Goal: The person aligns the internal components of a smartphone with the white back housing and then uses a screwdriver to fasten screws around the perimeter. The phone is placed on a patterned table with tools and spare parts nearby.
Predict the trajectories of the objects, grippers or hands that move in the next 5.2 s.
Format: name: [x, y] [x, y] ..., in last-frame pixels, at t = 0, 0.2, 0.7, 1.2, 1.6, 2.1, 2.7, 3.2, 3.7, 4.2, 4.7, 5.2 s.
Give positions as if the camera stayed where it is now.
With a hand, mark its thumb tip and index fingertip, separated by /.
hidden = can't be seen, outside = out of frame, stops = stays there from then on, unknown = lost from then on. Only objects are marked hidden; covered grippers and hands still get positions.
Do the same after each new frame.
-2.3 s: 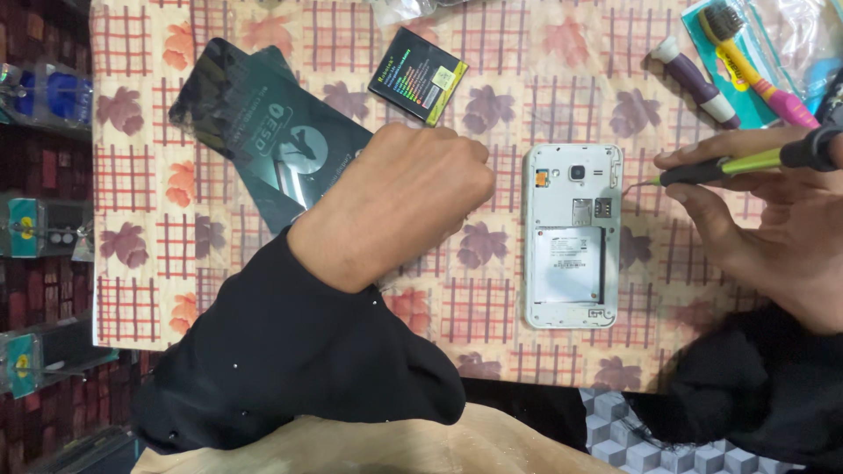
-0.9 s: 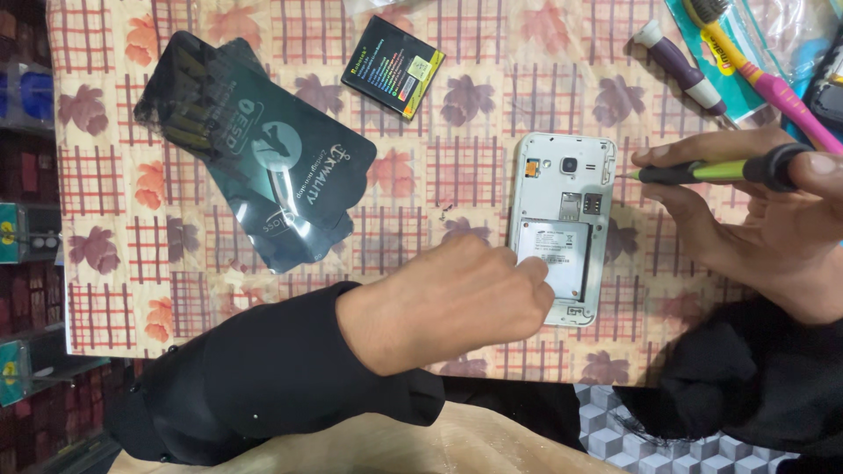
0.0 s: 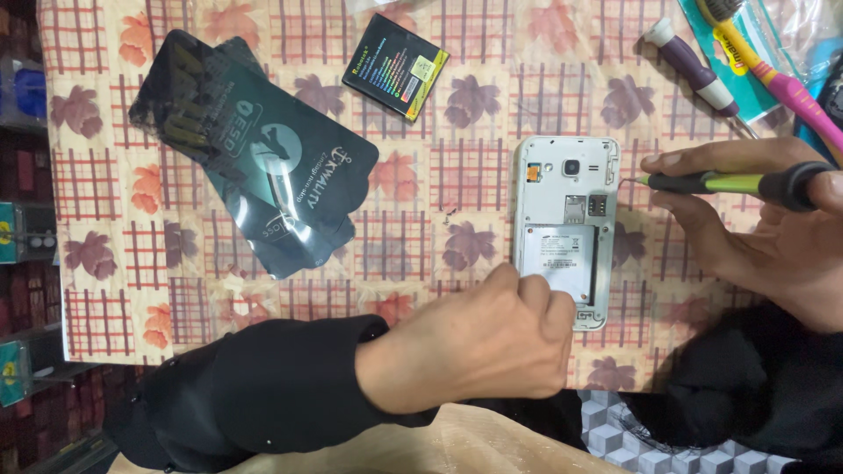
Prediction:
green and black screwdriver: [727, 183] [727, 181] [737, 182] [672, 397] [649, 382] [645, 390] [608, 385] [621, 402] [619, 390] [620, 402] [639, 391] [649, 365]
left hand: [520, 337]/[494, 323] [531, 336]/[493, 327] [517, 321]/[490, 331] [521, 299]/[513, 295] [523, 297]/[512, 293] [527, 297]/[513, 293] [517, 237]/[507, 236] [416, 168]/[415, 179] [454, 185]/[448, 193] [450, 194]/[444, 201] [454, 194]/[454, 194] [502, 162]/[518, 168]
right hand: [671, 203]/[696, 151] [667, 204]/[702, 153] [686, 213]/[697, 176] [693, 402]/[652, 369] [736, 409]/[612, 351] [734, 421]/[609, 354] [677, 452]/[580, 359] [667, 457]/[581, 370] [687, 460]/[596, 367] [638, 449]/[569, 376] [711, 425]/[589, 353] [673, 393]/[606, 352]

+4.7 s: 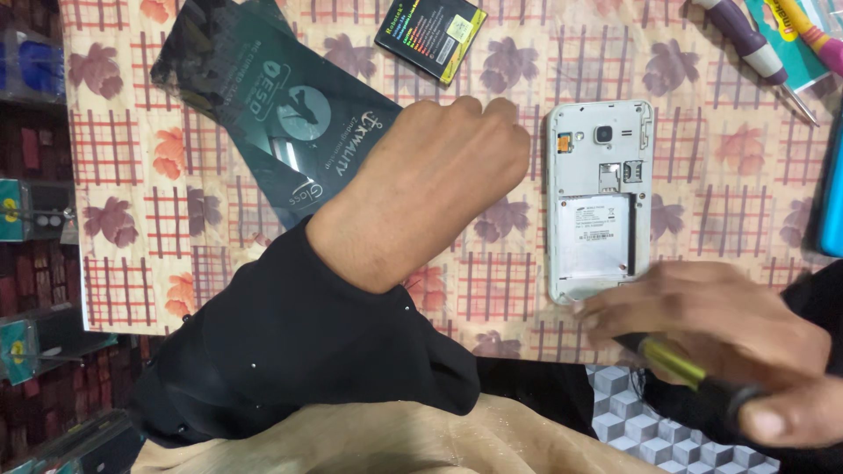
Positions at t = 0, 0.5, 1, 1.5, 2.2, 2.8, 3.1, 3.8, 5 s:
green and black screwdriver: [665, 357] [674, 333] [664, 346] [652, 345] [642, 343] outside outside outside [720, 361]
left hand: [475, 157]/[475, 157] [530, 116]/[548, 121] [547, 162]/[564, 144] [546, 178]/[567, 160] [549, 190]/[590, 164] [627, 258]/[650, 219] [610, 250]/[658, 218] [609, 252]/[655, 225] [609, 185]/[605, 144]
right hand: [745, 388]/[611, 321] [701, 360]/[628, 321] [738, 375]/[618, 312] [708, 389]/[613, 324] [709, 384]/[609, 315] [723, 324]/[753, 289] [728, 335]/[768, 302] [725, 315]/[775, 318] [751, 385]/[644, 313]

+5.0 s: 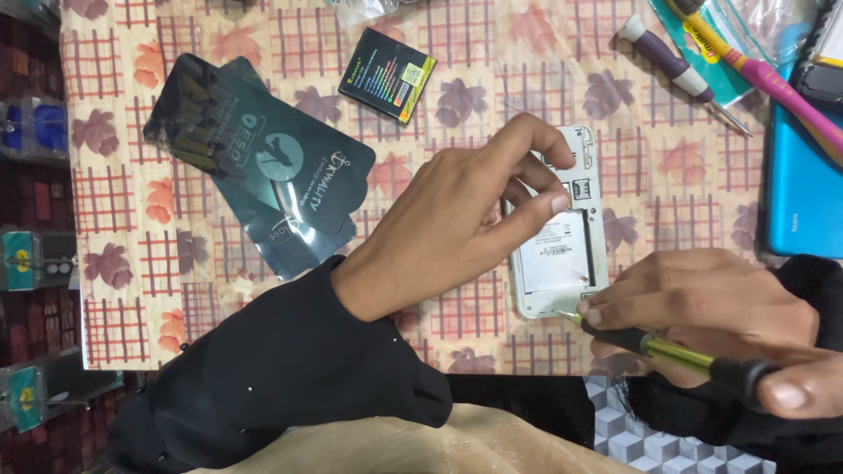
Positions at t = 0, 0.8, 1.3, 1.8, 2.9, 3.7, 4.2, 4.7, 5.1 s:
green and black screwdriver: [672, 352] [638, 349] [629, 345] [627, 348] [630, 360] [624, 353] [618, 344] [622, 338] [612, 337]
left hand: [559, 202]/[554, 168] [552, 178]/[551, 143] [420, 182]/[427, 182] [423, 185]/[425, 187] [427, 188]/[432, 179] [486, 166]/[506, 139] [495, 177]/[522, 146] [492, 180]/[522, 146] [491, 187]/[519, 153]
right hand: [695, 370]/[607, 314] [690, 379]/[598, 327] [665, 380]/[587, 325] [680, 380]/[595, 325] [678, 371]/[589, 320] [666, 378]/[592, 321] [647, 373]/[596, 317] [640, 354]/[590, 310] [624, 357]/[574, 308]

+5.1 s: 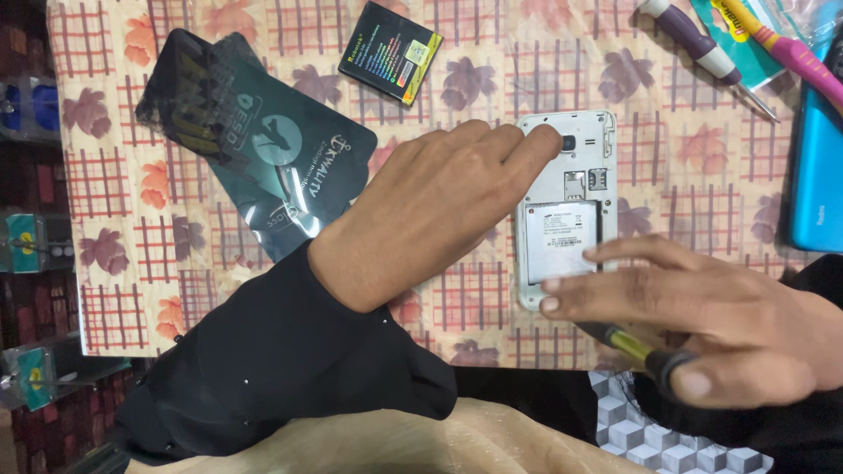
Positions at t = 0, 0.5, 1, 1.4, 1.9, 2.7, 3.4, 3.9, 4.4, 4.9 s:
green and black screwdriver: [627, 344] [756, 318] [721, 324] [720, 330] [699, 337] [715, 333] [709, 331] [709, 335] [725, 339] [725, 350]
left hand: [500, 178]/[531, 141] [550, 258]/[594, 217] [568, 285]/[628, 223] [555, 289]/[627, 226] [550, 305]/[627, 236] [545, 309]/[624, 241] [540, 299]/[626, 239] [551, 309]/[623, 244] [545, 313]/[626, 246] [558, 308]/[632, 244]
right hand: [639, 366]/[586, 310] [657, 320]/[639, 290] [675, 332]/[632, 285] [658, 328]/[635, 289] [702, 348]/[631, 312] [643, 330]/[632, 307] [646, 339]/[625, 308] [655, 347]/[630, 308] [651, 333]/[631, 319] [673, 352]/[635, 325]

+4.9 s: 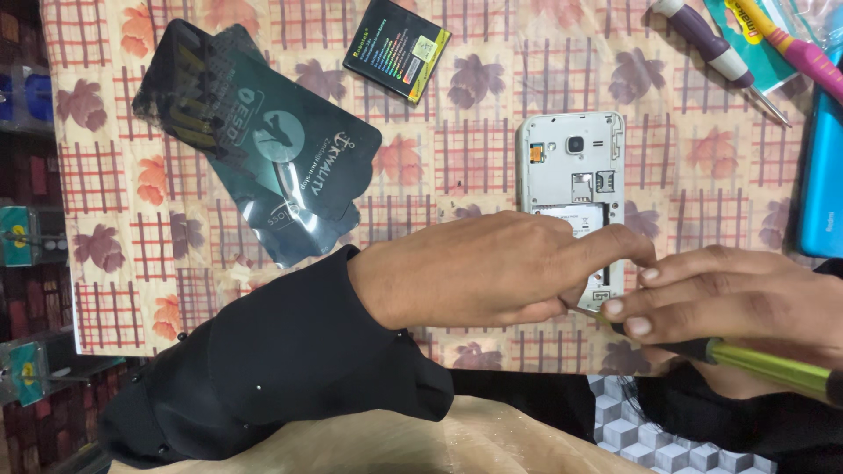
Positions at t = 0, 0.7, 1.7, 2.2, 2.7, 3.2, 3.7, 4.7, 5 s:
green and black screwdriver: [734, 355] [744, 370] [744, 334] [719, 350] [700, 363] [684, 378] [691, 386] [686, 379] [686, 375]
left hand: [565, 311]/[644, 248] [563, 322]/[650, 249] [548, 334]/[644, 199] [554, 211]/[597, 92] [548, 202]/[588, 78] [524, 178]/[545, 77] [420, 166]/[432, 161] [475, 193]/[483, 172] [514, 199]/[514, 195]
right hand: [680, 356]/[643, 329] [685, 383]/[648, 342] [734, 348]/[671, 318] [774, 346]/[656, 326] [798, 386]/[644, 338] [770, 441]/[625, 353] [758, 417]/[634, 342] [758, 429]/[635, 356] [738, 427]/[613, 355]

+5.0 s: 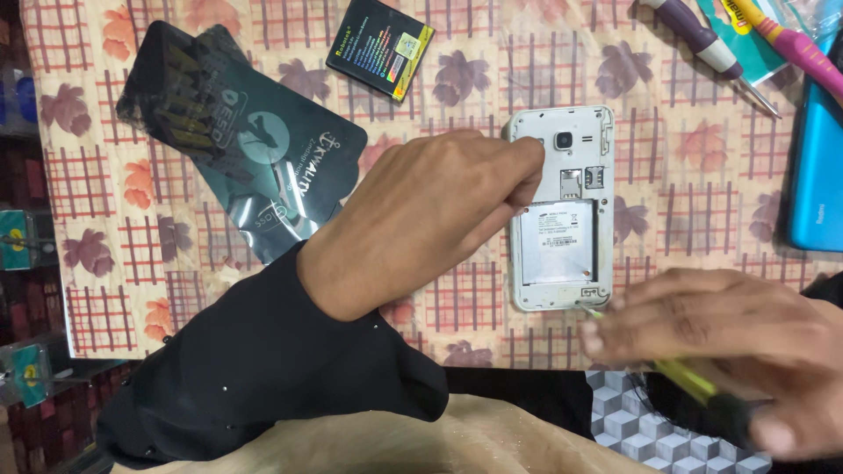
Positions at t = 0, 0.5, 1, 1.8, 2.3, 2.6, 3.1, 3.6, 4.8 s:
green and black screwdriver: [680, 375] [680, 360] [697, 362] [776, 365] [774, 393] [787, 392] [752, 340] [748, 338] [716, 338]
left hand: [502, 196]/[501, 193] [520, 210]/[525, 192] [551, 252]/[560, 221] [580, 291]/[594, 252] [581, 300]/[596, 259] [573, 294]/[605, 245] [576, 248]/[575, 179] [577, 244]/[575, 179] [397, 171]/[419, 157]
right hand: [731, 431]/[607, 353] [734, 388]/[641, 333] [660, 378]/[613, 332] [709, 344]/[720, 346] [688, 375]/[693, 370] [701, 357]/[718, 365] [699, 334]/[683, 329] [700, 335]/[694, 329] [787, 368]/[661, 300]

